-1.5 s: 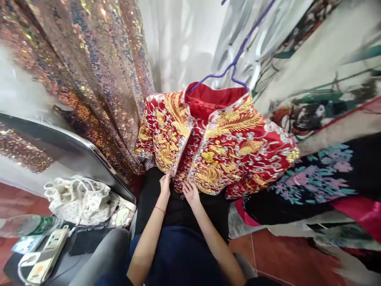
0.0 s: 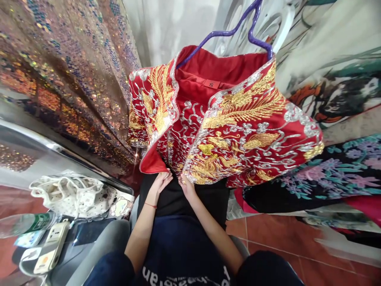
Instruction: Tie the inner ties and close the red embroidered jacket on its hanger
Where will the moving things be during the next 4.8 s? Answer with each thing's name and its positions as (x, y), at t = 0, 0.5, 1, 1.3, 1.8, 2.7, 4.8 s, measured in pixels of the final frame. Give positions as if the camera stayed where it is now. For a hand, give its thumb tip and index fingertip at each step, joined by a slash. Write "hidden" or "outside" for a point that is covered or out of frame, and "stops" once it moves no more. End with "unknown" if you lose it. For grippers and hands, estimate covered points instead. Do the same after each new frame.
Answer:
left hand: (170, 170)/(168, 170) (182, 173)/(181, 174) stops

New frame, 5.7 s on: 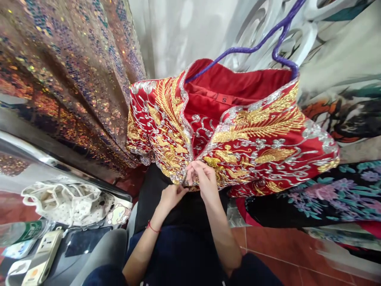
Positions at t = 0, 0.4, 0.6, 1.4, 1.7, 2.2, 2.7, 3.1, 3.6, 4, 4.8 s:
red jacket with gold embroidery: (220, 135) (218, 135) (220, 135) (219, 134) (221, 130) (219, 131) (217, 131) (210, 136) (217, 139) (224, 139) (224, 143)
left hand: (188, 190)/(183, 192) (188, 168)/(190, 173) (194, 170)/(194, 170) (191, 173)/(189, 173) (191, 172)/(189, 172) (189, 167)/(190, 164) (168, 77)/(161, 61) (171, 90)/(162, 96) (171, 99)/(156, 115) (172, 98)/(156, 116) (171, 98)/(163, 115)
right hand: (192, 162)/(187, 172) (191, 166)/(189, 179) (193, 162)/(190, 176) (206, 140)/(196, 154) (211, 131)/(199, 145) (206, 132)/(194, 139) (306, 138)/(312, 140) (298, 108)/(284, 129) (309, 109)/(277, 123) (311, 112)/(279, 119) (217, 142)/(215, 144)

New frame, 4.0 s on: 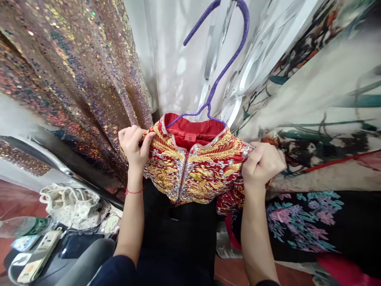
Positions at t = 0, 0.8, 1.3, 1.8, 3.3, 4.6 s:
red jacket with gold embroidery: (193, 163) (192, 166) (190, 168) (192, 167) (206, 163) (198, 179)
left hand: (153, 133)/(146, 141) (152, 133)/(149, 142) (152, 136)/(150, 143) (155, 148)/(147, 134) (168, 184)/(167, 187) (150, 133)/(126, 102)
right hand: (258, 148)/(243, 149) (186, 165)/(188, 166) (184, 155)/(179, 163) (183, 173)/(179, 180) (175, 187)/(176, 187) (219, 146)/(230, 160)

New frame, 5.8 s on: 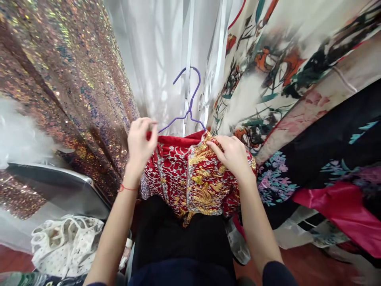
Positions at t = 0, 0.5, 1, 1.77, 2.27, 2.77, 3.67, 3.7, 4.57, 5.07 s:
red jacket with gold embroidery: (208, 176) (221, 188) (211, 211) (187, 265) outside (179, 282) (155, 188) (150, 188) (64, 194) (55, 195)
red skirt with silver embroidery: (168, 171) (168, 171) (168, 171) (168, 171) (168, 171) (168, 171) (168, 171) (168, 171) (168, 171) (188, 195)
left hand: (158, 130)/(161, 128) (211, 154)/(211, 141) (226, 204)/(233, 191) (163, 235)/(165, 225) (112, 210)/(120, 196) (152, 148)/(173, 142) (99, 151)/(100, 151) (92, 149)/(94, 148) outside/(19, 200) (158, 135)/(157, 127)
right hand: (208, 142)/(215, 150) (246, 149)/(246, 161) unknown

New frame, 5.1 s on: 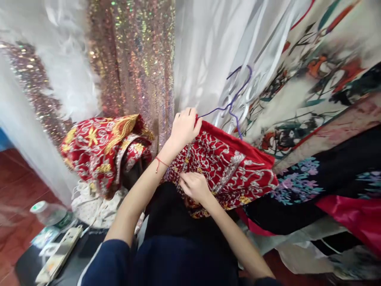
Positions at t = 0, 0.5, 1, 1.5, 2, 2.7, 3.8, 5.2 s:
red skirt with silver embroidery: (220, 168) (214, 159) (228, 148) (226, 150) (225, 152) (223, 157) (225, 149) (226, 149)
left hand: (200, 117)/(197, 111) (188, 131)/(185, 133) (192, 133)/(189, 137) (196, 135)/(190, 138) (194, 136)/(190, 138) (192, 134)/(187, 136) (191, 143)/(188, 137) (195, 135)/(187, 141)
right hand: (181, 177)/(178, 176) (219, 161)/(216, 163) (197, 151)/(200, 157) (212, 155)/(215, 141) (216, 165)/(225, 147) (297, 184)/(285, 180) (198, 142)/(198, 147) (194, 143)/(194, 146)

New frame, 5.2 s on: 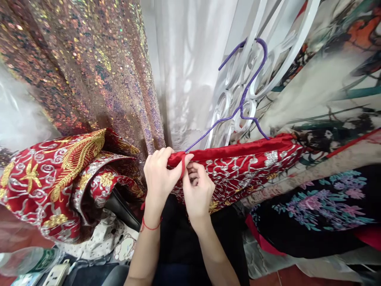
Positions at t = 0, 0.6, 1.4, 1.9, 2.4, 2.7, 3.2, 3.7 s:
red skirt with silver embroidery: (229, 171) (230, 171) (226, 171) (220, 173) (220, 186) (216, 189) (216, 191) (216, 198)
left hand: (185, 155)/(175, 164) (186, 152)/(175, 163) (184, 148)/(175, 152) (170, 153)/(174, 145) (160, 151)/(161, 148) (149, 151)/(151, 151) (149, 147)/(152, 150) unknown
right hand: (185, 167)/(185, 169) (185, 182)/(186, 193) (182, 184)/(179, 189) (184, 183)/(181, 188) (183, 188)/(183, 194) (222, 188)/(217, 188) (276, 152)/(280, 140) (292, 178)/(295, 180)

